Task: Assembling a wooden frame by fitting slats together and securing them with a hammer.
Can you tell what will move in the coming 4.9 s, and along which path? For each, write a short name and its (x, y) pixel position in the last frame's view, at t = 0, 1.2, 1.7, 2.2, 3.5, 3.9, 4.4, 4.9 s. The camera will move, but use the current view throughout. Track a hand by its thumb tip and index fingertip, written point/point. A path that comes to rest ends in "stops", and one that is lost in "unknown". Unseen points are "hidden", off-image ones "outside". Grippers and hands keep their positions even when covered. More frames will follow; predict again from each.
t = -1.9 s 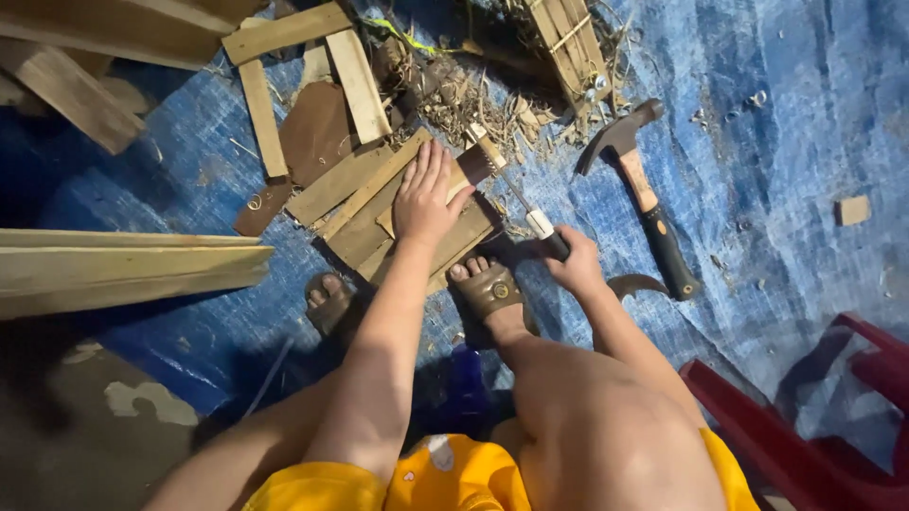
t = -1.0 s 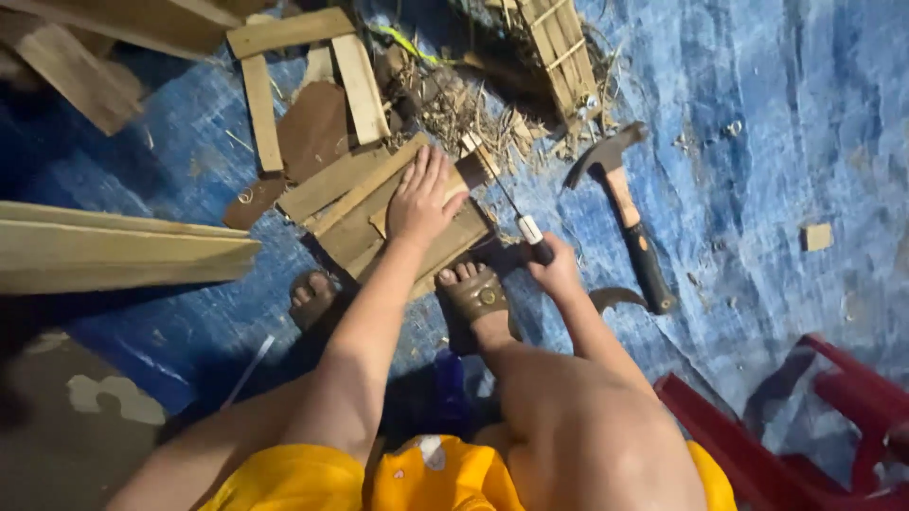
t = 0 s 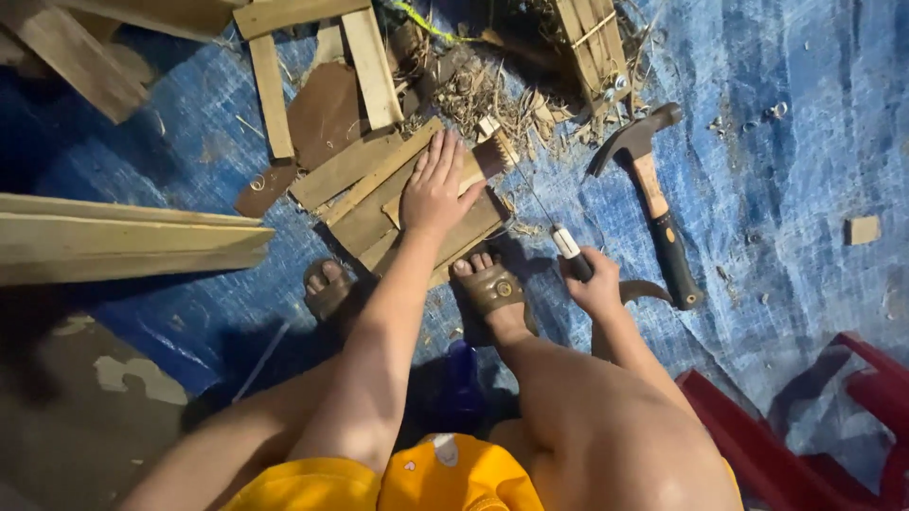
hand saw with black and white handle: (562, 238) (573, 251) (575, 252) (582, 254) (575, 246) (573, 244) (577, 243) (572, 256)
right hand: (562, 262)/(569, 257) (574, 272)/(581, 268) (579, 277)/(583, 267) (581, 274)/(587, 275) (572, 266)/(579, 263) (572, 267)/(577, 261) (574, 265)/(580, 260) (570, 282)/(574, 273)

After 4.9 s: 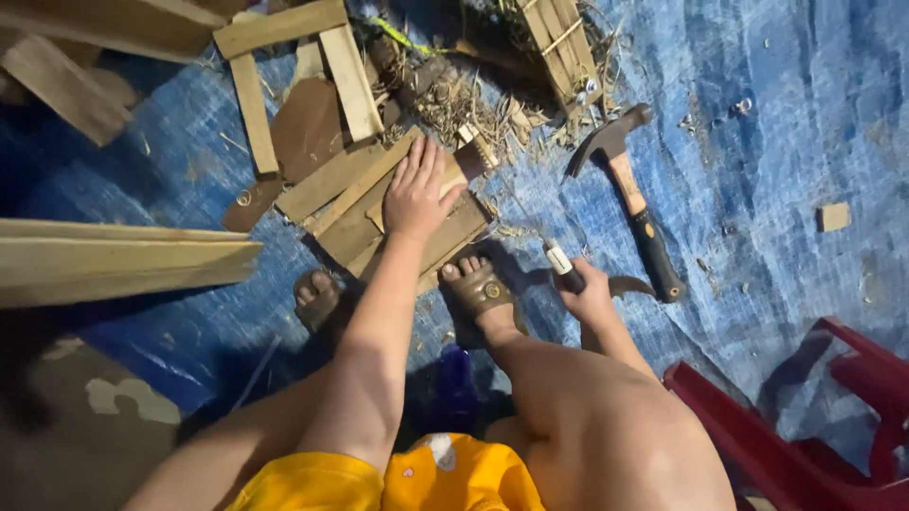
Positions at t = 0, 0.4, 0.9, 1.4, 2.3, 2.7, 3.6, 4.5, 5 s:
hand saw with black and white handle: (555, 255) (540, 231) (549, 237) (558, 249) (559, 249) (560, 250) (565, 247) (582, 274) (585, 273)
right hand: (555, 282)/(559, 272) (542, 260)/(548, 250) (550, 258)/(553, 255) (558, 270)/(563, 264) (562, 273)/(568, 265) (565, 274)/(572, 260) (563, 268)/(570, 261) (583, 296)/(587, 289) (590, 295)/(592, 287)

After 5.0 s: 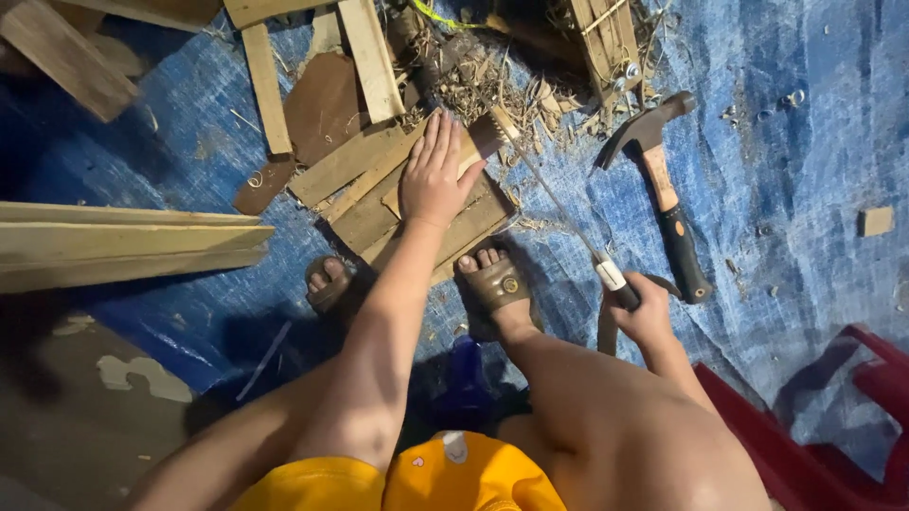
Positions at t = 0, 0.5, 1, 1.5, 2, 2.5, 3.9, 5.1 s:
hand saw with black and white handle: (606, 271) (575, 229) (578, 241) (561, 218) (552, 223) (555, 218) (583, 262) (580, 233)
right hand: (610, 294)/(613, 286) (576, 255)/(584, 242) (581, 263)/(583, 255) (563, 251)/(569, 237) (550, 253)/(553, 240) (557, 247)/(559, 236) (584, 284)/(588, 276) (579, 253)/(584, 246)

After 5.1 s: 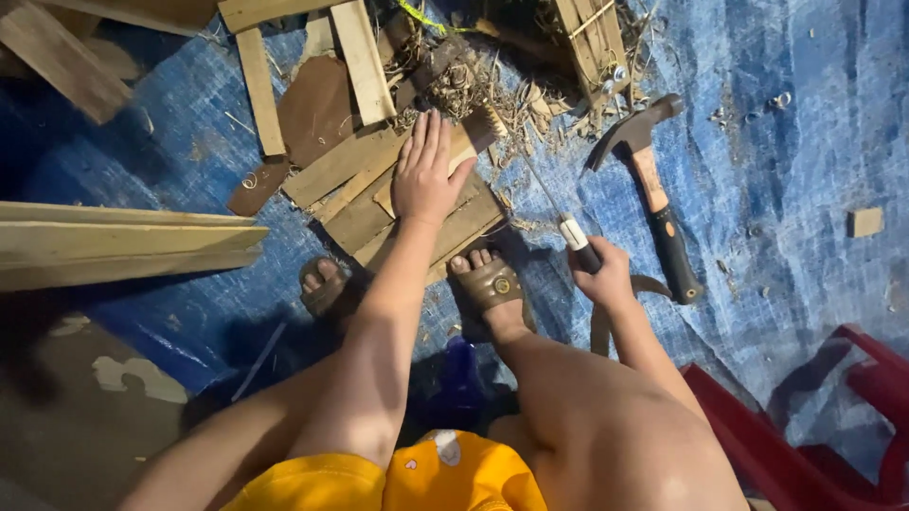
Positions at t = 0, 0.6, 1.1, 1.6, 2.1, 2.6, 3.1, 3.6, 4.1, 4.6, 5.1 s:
hand saw with black and white handle: (571, 231) (564, 236) (571, 238) (562, 228) (573, 231) (566, 230) (567, 224) (573, 242) (582, 237) (566, 240) (551, 213)
right hand: (570, 251)/(575, 245) (567, 258)/(572, 250) (572, 263)/(580, 252) (561, 254)/(566, 242) (575, 259)/(580, 242) (568, 255)/(573, 248) (572, 253)/(580, 244) (570, 264)/(578, 257) (585, 264)/(594, 253) (567, 265)/(570, 260) (552, 244)/(557, 234)

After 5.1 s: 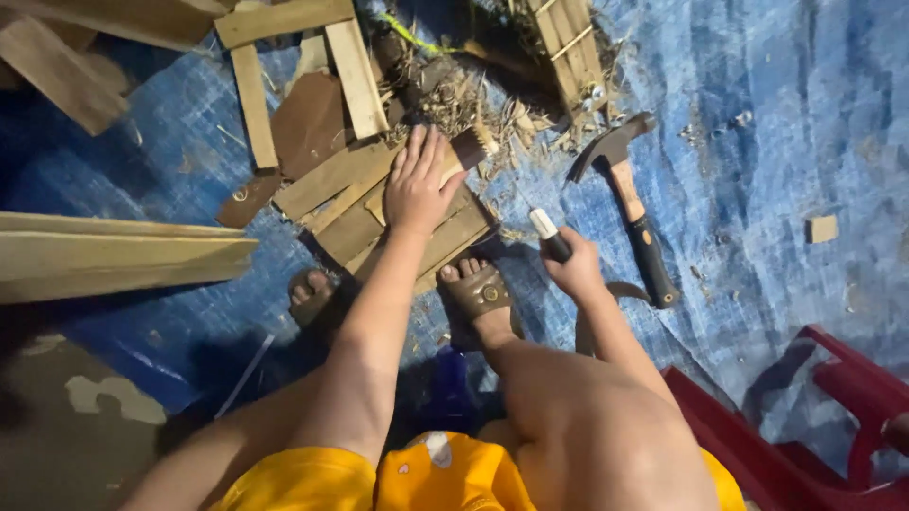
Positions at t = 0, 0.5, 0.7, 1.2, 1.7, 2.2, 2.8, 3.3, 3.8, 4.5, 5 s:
hand saw with black and white handle: (541, 221) (539, 235) (537, 226) (558, 270) (537, 228) (528, 233) (531, 228) (535, 230) (544, 230) (538, 238) (543, 259)
right hand: (542, 252)/(547, 242) (536, 258)/(541, 256) (533, 247)/(538, 246) (552, 291)/(560, 283) (537, 253)/(542, 249) (528, 254)/(531, 258) (526, 253)/(533, 253) (523, 254)/(533, 256) (534, 259)/(542, 261) (534, 261)/(540, 264) (537, 281)/(544, 278)

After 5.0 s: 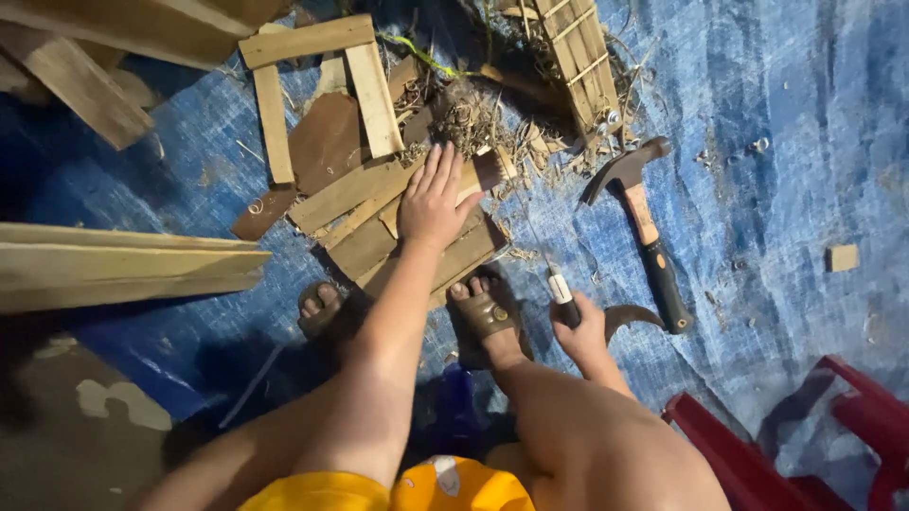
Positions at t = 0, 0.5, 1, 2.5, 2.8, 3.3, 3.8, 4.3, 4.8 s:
hand saw with black and white handle: (557, 284) (563, 266) (546, 253) (556, 244) (547, 241) (546, 246) (551, 234) (535, 242) (548, 250)
right hand: (551, 306)/(558, 304) (556, 292)/(563, 290) (547, 280)/(549, 278) (556, 268)/(560, 266) (549, 273)/(553, 266) (546, 276)/(550, 276) (550, 261)/(553, 263) (544, 275)/(545, 254) (551, 274)/(550, 264)

